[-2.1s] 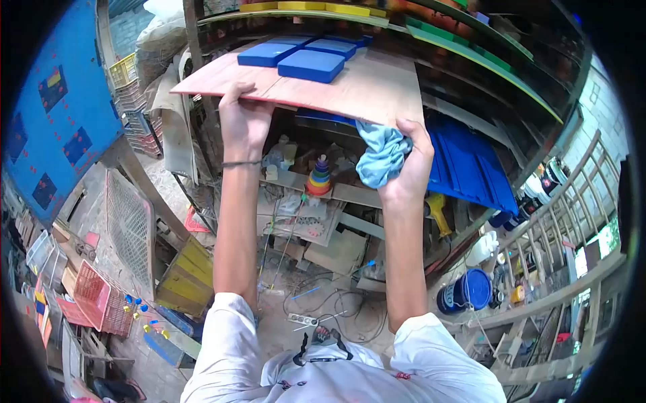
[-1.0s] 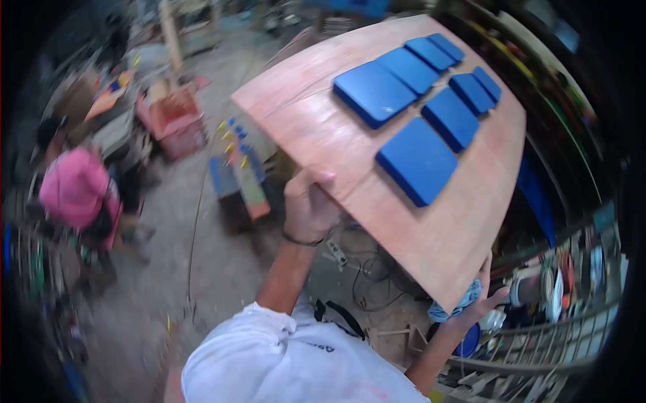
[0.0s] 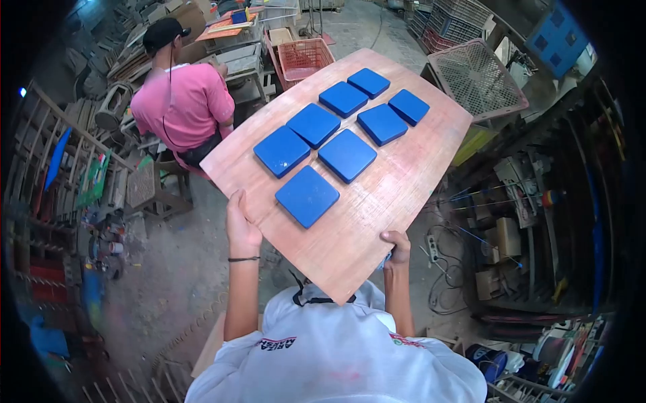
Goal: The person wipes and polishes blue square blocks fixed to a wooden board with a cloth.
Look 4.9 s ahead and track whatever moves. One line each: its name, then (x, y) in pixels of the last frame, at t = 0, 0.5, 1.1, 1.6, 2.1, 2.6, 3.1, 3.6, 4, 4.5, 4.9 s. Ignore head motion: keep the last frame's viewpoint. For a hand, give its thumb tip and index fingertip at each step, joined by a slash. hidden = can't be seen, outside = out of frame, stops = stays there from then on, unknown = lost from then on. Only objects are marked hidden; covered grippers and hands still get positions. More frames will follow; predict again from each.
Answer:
plywood board: (343, 156) (318, 48) (313, 6) outside outside (307, 11) (309, 28) (310, 36) (317, 30) stops
light blue cloth: (385, 261) (357, 129) (342, 61) (338, 34) (348, 20) (339, 25) (335, 39) (335, 44) (341, 44) (346, 33) outside
blue square block: (307, 196) (302, 90) (310, 35) (312, 19) (317, 19) (326, 33) (328, 49) (329, 56) (329, 56) (331, 45) outside
blue square block: (282, 151) (287, 68) (302, 22) (307, 10) (304, 18) (313, 35) (317, 52) (320, 59) (320, 59) (320, 59) hidden
blue square block: (347, 155) (326, 71) (326, 25) (325, 12) (318, 11) (316, 27) (316, 44) (318, 51) stops
blue square block: (314, 125) (305, 56) (314, 16) (317, 6) (306, 11) (306, 30) (309, 47) (311, 54) stops
blue square block: (343, 99) (321, 36) (321, 3) outside outside (300, 17) (301, 35) (302, 43) stops
blue square block: (382, 124) (349, 57) (341, 19) (338, 8) (320, 5) (307, 22) (306, 40) (308, 47) stops
blue square block: (368, 83) (343, 41) (343, 16) (342, 7) (310, 10) (291, 36) (290, 53) (291, 59) (294, 50) (299, 39) (303, 30)
blue square block: (409, 107) (367, 47) (353, 15) (347, 3) outside (302, 17) (300, 35) (300, 41) stops
left hand: (240, 189)/(247, 183) (255, 95)/(262, 93) (279, 34)/(285, 36) (288, 18)/(292, 22) (296, 27)/(298, 28) (323, 45)/(324, 44) (331, 62)/(332, 59) (332, 69)/(334, 69) (336, 55)/(333, 59) (335, 43)/(327, 45) outside
right hand: (384, 235)/(378, 211) (354, 109)/(352, 104) (341, 51)/(341, 52) (339, 27)/(338, 30) (342, 17)/(340, 21) (333, 26)/(329, 30) (331, 40)/(327, 45) (331, 47)/(330, 49) (341, 42)/(340, 45) (345, 31)/(343, 34) outside

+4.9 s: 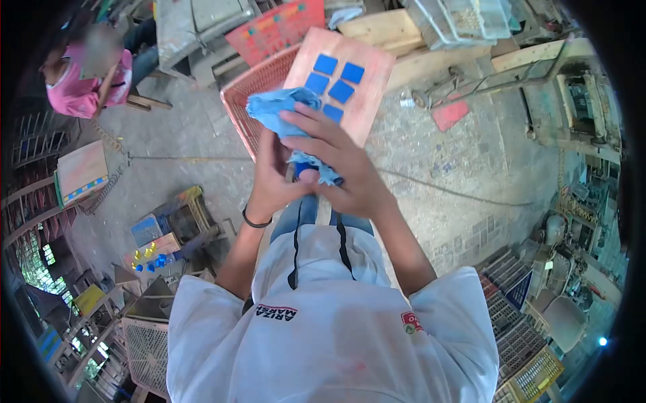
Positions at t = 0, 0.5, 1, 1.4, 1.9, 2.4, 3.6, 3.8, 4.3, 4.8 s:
light blue cloth: (288, 121) (197, 145) (199, 126) (187, 128) (201, 124) (211, 144) (186, 162) (175, 141) (232, 87) (217, 143)
blue square block: (305, 166) (259, 121) (251, 167) (245, 162) (217, 136) (226, 141) hidden hidden (213, 195) (228, 182)
left hand: (321, 180)/(287, 111) (228, 165)/(237, 119) (202, 141)/(234, 110) (198, 132)/(229, 112) (175, 121)/(211, 95) (190, 118)/(219, 99) (197, 127)/(227, 107) (196, 127)/(227, 109) (169, 180)/(231, 141) (191, 151)/(227, 139)
right hand: (307, 168)/(291, 140) (213, 165)/(196, 131) (202, 121)/(204, 113) (189, 114)/(190, 106) (225, 150)/(209, 129) (209, 144)/(195, 123) (190, 167)/(180, 145) (186, 150)/(182, 131) (237, 56)/(234, 59) (214, 144)/(222, 123)

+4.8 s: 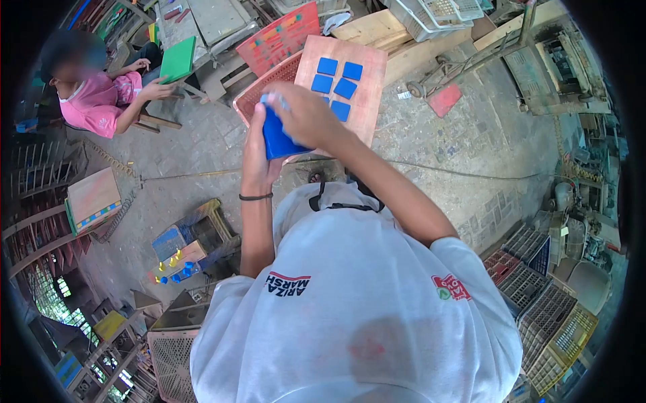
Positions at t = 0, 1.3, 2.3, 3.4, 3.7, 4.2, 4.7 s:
light blue cloth: (273, 101) (271, 144) (380, 160) (369, 149) (355, 91) (269, 70) (276, 76)
blue square block: (283, 133) (313, 119) (328, 146) (337, 134) stops
blue square block: hidden hidden (314, 111) (317, 115) (320, 102) (276, 126) (286, 135)
left hand: (250, 107)/(278, 101) (273, 131)/(277, 122) (319, 143)/(318, 141) (323, 124)/(305, 111) (320, 123)/(291, 89) (225, 100)/(220, 80) (248, 104)/(232, 76)
right hand: (272, 99)/(275, 87) (276, 143)/(275, 130) (378, 151)/(381, 150) (387, 140)/(370, 143) (359, 96)/(351, 74) (274, 60)/(273, 53) (269, 54)/(278, 53)

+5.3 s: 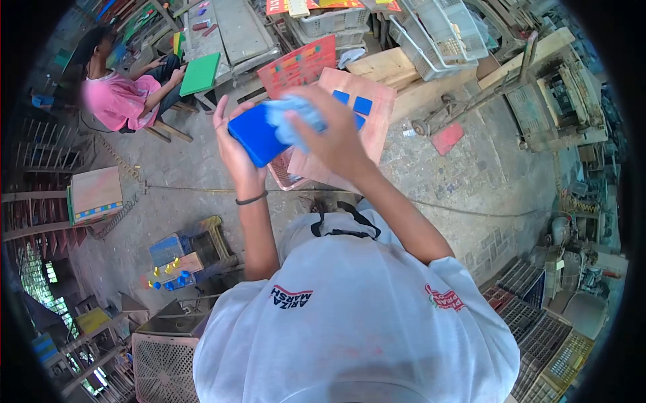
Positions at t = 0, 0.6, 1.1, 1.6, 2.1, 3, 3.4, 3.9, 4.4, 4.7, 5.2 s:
light blue cloth: (294, 119) (275, 138) (308, 143) (308, 129) (305, 128) (429, 247) (431, 236) (433, 211) (356, 109) (354, 95) (345, 87)
blue square block: (260, 134) (260, 145) (282, 129) (322, 162) (320, 161) stops
blue square block: (347, 143) (347, 143) (347, 143) (347, 143) (347, 143) (347, 143) (347, 143) (357, 140) (345, 133) (324, 122) (320, 124)
left hand: (224, 118)/(231, 98) (238, 121)/(254, 106) (269, 112)/(286, 110) (300, 123)/(316, 114) (303, 119)/(313, 115) (311, 159)/(310, 159) (351, 148)/(338, 138) (364, 142)/(350, 130) (330, 101)/(343, 92) (292, 97)/(309, 77) (285, 93)/(309, 73)
right hand: (294, 118)/(293, 108) (276, 133)/(269, 113) (302, 123)/(304, 108) (306, 106)/(308, 103) (309, 110)/(313, 105) (428, 237)/(426, 242) (430, 227)/(429, 232) (431, 204)/(430, 204) (352, 97)/(348, 86) (354, 79)/(351, 82) (345, 67)/(338, 69)

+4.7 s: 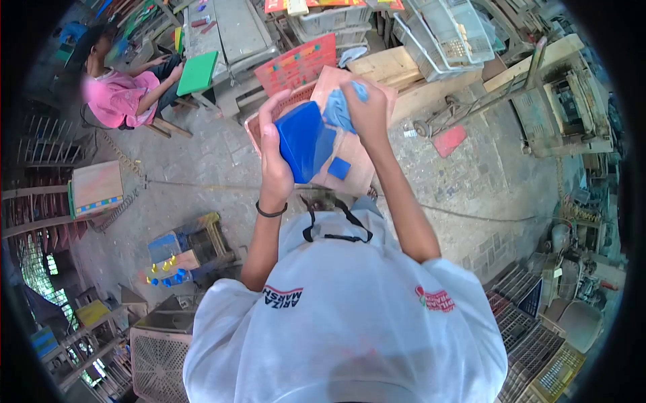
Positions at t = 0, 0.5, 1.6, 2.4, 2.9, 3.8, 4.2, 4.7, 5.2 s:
light blue cloth: (342, 107) (331, 99) (314, 118) (320, 133) (325, 129) (433, 263) (435, 254) (429, 232) (356, 118)
blue square block: (305, 141) (300, 144) (288, 140) (281, 139) (306, 150) (346, 147) stops
blue square block: (325, 137) (325, 137) (325, 137) (325, 137) (325, 137) (325, 137) (325, 135) (331, 132) (306, 125)
left hand: (266, 122)/(288, 94) (258, 118)/(287, 90) (254, 127)/(284, 114) (251, 132)/(275, 122) (274, 130)/(303, 123) (342, 143)/(341, 143) (334, 139)/(324, 133) (336, 137)/(321, 122) (287, 123)/(300, 113)
right hand: (342, 89)/(339, 92) (330, 79)/(324, 80) (305, 103)/(310, 103) (316, 108)/(324, 113) (324, 110)/(328, 112) (430, 252)/(435, 258) (431, 244)/(435, 250) (428, 229)/(428, 225) (361, 111)/(360, 100)

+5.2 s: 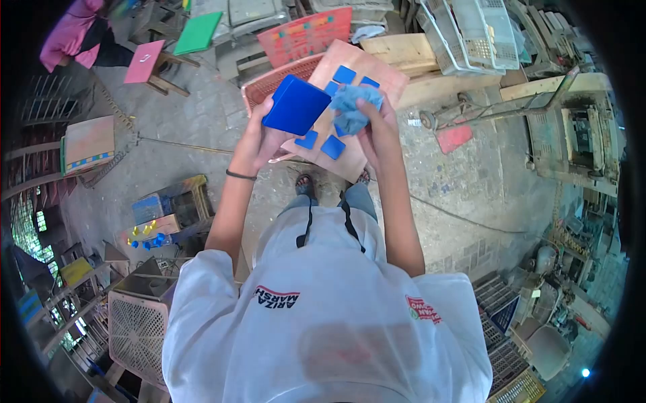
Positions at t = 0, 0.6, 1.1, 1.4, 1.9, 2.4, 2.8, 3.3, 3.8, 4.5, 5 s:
light blue cloth: (353, 107) (269, 158) (250, 137) (234, 159) (219, 164) (241, 142) (296, 122) (311, 141) (301, 138) (406, 241) (402, 229)
blue square block: (297, 105) (266, 118) (259, 155) (251, 157) (270, 128) (246, 135) (252, 132) (251, 147) (290, 163) (314, 122) (312, 122)
left hand: (271, 103)/(290, 92) (230, 100)/(269, 98) (213, 131)/(242, 117) (222, 127)/(253, 115) (215, 129)/(249, 109) (205, 121)/(249, 106) (203, 122)/(246, 105) (213, 137)/(248, 123) (266, 145)/(288, 145) (313, 108)/(315, 112) (312, 113)/(305, 113)
right hand: (360, 100)/(362, 86) (258, 156)/(265, 128) (231, 144)/(229, 129) (221, 139)/(217, 129) (211, 164)/(202, 154) (234, 133)/(227, 112) (299, 105)/(297, 92) (312, 126)/(312, 116) (303, 128)/(306, 110) (410, 229)/(411, 229) (405, 222)/(404, 220)

